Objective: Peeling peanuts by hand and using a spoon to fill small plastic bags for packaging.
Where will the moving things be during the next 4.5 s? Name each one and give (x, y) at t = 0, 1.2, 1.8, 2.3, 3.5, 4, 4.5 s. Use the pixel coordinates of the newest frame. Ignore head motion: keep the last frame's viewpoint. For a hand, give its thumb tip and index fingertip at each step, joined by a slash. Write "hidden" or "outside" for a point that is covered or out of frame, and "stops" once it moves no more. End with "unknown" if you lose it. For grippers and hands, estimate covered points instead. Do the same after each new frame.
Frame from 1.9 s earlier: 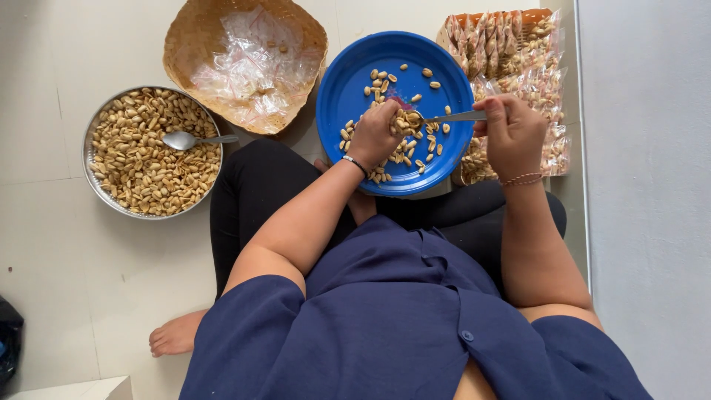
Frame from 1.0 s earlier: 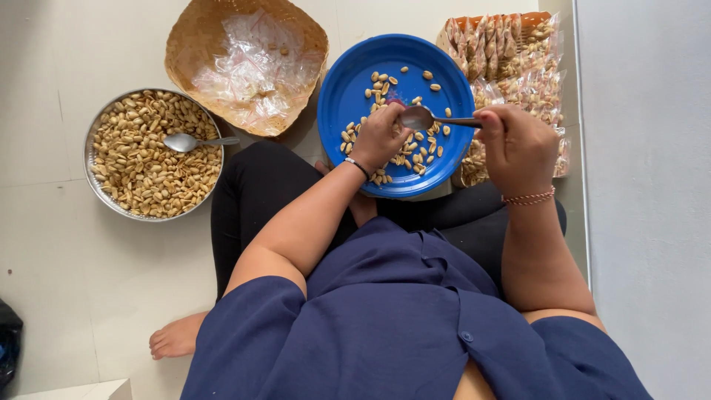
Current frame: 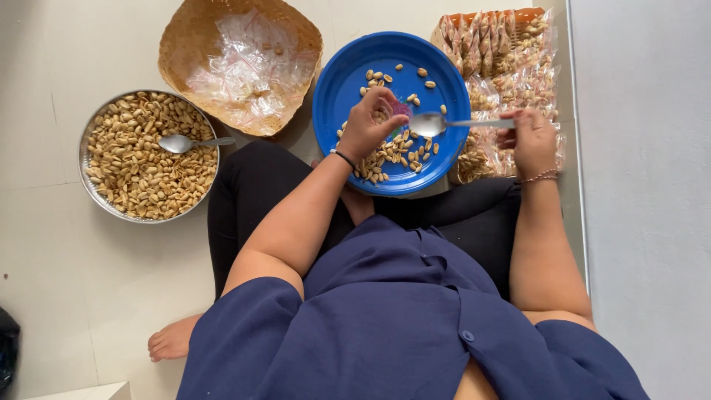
metal spoon: (460, 123) (438, 116) stops
small clear plastic bag: (383, 113) (396, 103) (396, 93) (403, 84) stops
left hand: (410, 118)/(395, 101) (400, 120)/(402, 99) (396, 111)/(399, 83) (409, 118)/(408, 70) (400, 104)/(402, 90) (403, 105)/(401, 88) (408, 109)/(409, 75)
right hand: (522, 106)/(506, 115) (405, 108)/(415, 105) (406, 94)/(415, 96) (412, 92)/(420, 90) (413, 86)/(423, 88) (407, 97)/(412, 72) (414, 88)/(418, 81)

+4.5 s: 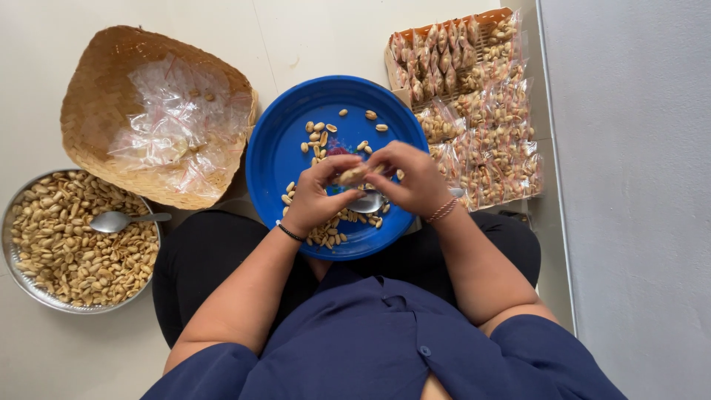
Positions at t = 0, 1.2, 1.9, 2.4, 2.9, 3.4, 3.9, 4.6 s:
small clear plastic bag: hidden hidden hidden hidden (223, 132) (278, 121) (368, 168) (371, 178)
left hand: (364, 191)/(360, 158) (266, 144)/(261, 131) (237, 164)/(236, 147) (243, 149)/(242, 150) (231, 130)/(225, 142) (283, 124)/(275, 131) (373, 169)/(355, 165) (371, 181)/(369, 185)
right hand: (365, 176)/(369, 168) (471, 91)/(483, 95) (473, 112)/(475, 114) (476, 119)/(476, 117) (477, 121)/(475, 121) (447, 138)/(443, 136) (379, 181)/(378, 183) (378, 183)/(378, 189)

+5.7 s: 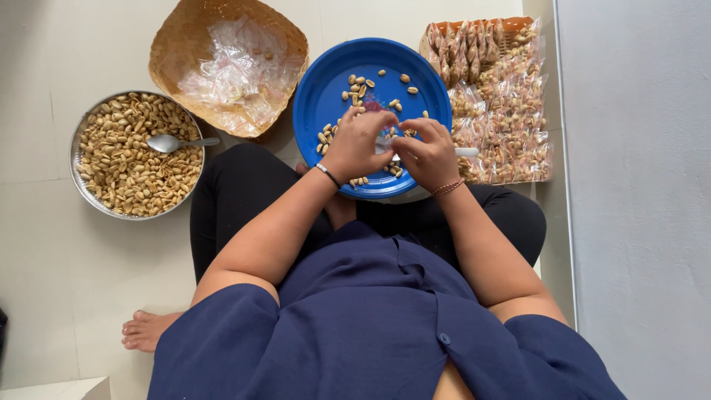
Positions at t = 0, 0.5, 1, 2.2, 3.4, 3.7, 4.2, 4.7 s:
metal spoon: (428, 148) (428, 148) (428, 148) (419, 140) (414, 138) (442, 124) (426, 120) (421, 110)
small clear plastic bag: (388, 138) (391, 150) (392, 152) (347, 113) (366, 121) (364, 116) (376, 122) (373, 121)
left hand: (391, 148)/(396, 121) (393, 156)/(393, 145) (396, 160)/(396, 144) (367, 106)/(353, 113) (391, 117)/(377, 121) (381, 117)/(367, 115) (383, 125)/(376, 119) (385, 129)/(374, 122)
right hand: (395, 141)/(390, 143) (396, 146)/(387, 151) (392, 150)/(385, 150) (461, 115)/(448, 123) (452, 122)/(436, 131) (507, 112)/(482, 120) (474, 96)/(456, 111) (451, 100)/(444, 108)

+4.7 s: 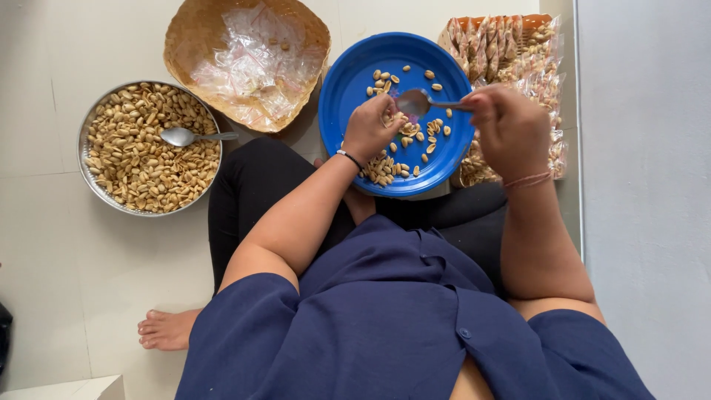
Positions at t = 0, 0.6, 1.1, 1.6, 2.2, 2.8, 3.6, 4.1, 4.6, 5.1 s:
metal spoon: (444, 104) (430, 95) (449, 122) (437, 141) (458, 115) (443, 122) (477, 130) (442, 141) (449, 114) (447, 117)
small clear plastic bag: (389, 117) (361, 105) (361, 109) (381, 113) (393, 122) (395, 124) (381, 115) (381, 113) (392, 117) (390, 122)
left hand: (400, 124)/(390, 117) (377, 98)/(364, 102) (376, 100)/(363, 104) (399, 107)/(384, 115) (405, 127)/(396, 118) (405, 128)/(397, 118) (396, 112)/(383, 112) (398, 111)/(381, 112) (399, 122)/(391, 115) (400, 127)/(393, 113)
right hand: (475, 95)/(466, 103) (470, 92)/(453, 93) (494, 131)/(476, 131) (492, 134)/(470, 138) (526, 89)/(493, 105) (482, 109)/(467, 123) (519, 106)/(501, 127) (494, 119)/(471, 129) (509, 94)/(484, 105) (508, 105)/(480, 115)

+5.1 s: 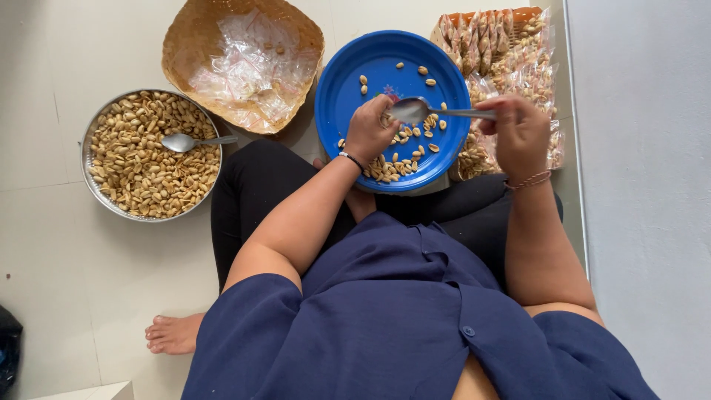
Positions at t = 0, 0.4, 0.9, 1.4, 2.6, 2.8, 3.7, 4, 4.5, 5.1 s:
metal spoon: (444, 111) (427, 154) (412, 143) stops
small clear plastic bag: (388, 119) (375, 113) (392, 102) (397, 81) (390, 85) (390, 82) (395, 84) (391, 87) (395, 86) (398, 87)
left hand: (398, 124)/(391, 110) (367, 99)/(389, 94) (380, 72)/(420, 52) (396, 101)/(400, 83) (402, 101)/(403, 91) (399, 97)/(398, 92) (402, 99)/(406, 81) (402, 103)/(405, 87) (392, 90)/(400, 83) (404, 104)/(405, 82)
right hand: (505, 97)/(477, 108) (461, 152)/(456, 147) (392, 105)/(392, 97) (408, 80)/(414, 75) (408, 91)/(405, 86) (408, 99)/(403, 84) (406, 91)/(410, 82) (404, 90)/(405, 86) (405, 96)/(408, 87) (409, 78)/(419, 82)

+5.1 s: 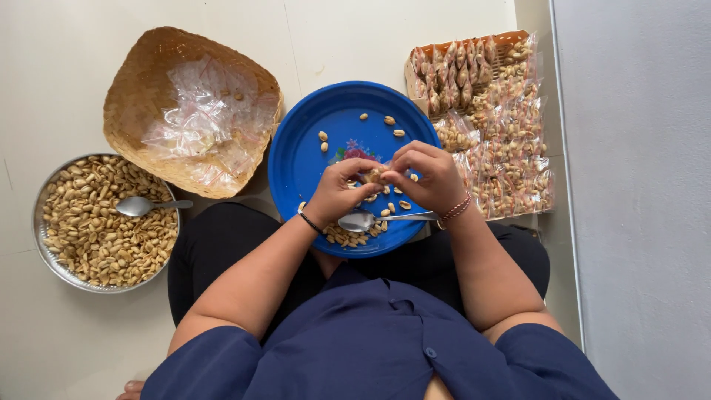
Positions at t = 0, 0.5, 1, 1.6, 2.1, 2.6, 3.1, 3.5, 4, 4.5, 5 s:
small clear plastic bag: (374, 177) (373, 174) (371, 174) (373, 170) (373, 170) (373, 170) (515, 100) (473, 119) hidden hidden hidden
left hand: (383, 188)/(383, 166) (363, 162)/(375, 158) (382, 183)/(383, 166) (379, 182)/(379, 163) (378, 180)/(379, 166) (382, 187)/(380, 162) (362, 169)/(362, 149) (362, 167)/(362, 150) (306, 138)/(305, 126) (236, 126)/(232, 113) (249, 126)/(255, 121)
right hand: (383, 174)/(395, 176) (395, 179)/(387, 173) (381, 174)/(389, 175) (384, 170)/(392, 174) (383, 173)/(391, 175) (381, 172)/(395, 176) (511, 96)/(520, 104) (470, 118)/(476, 122) (497, 117)/(497, 116) (493, 139)/(496, 138) (483, 148)/(481, 147)

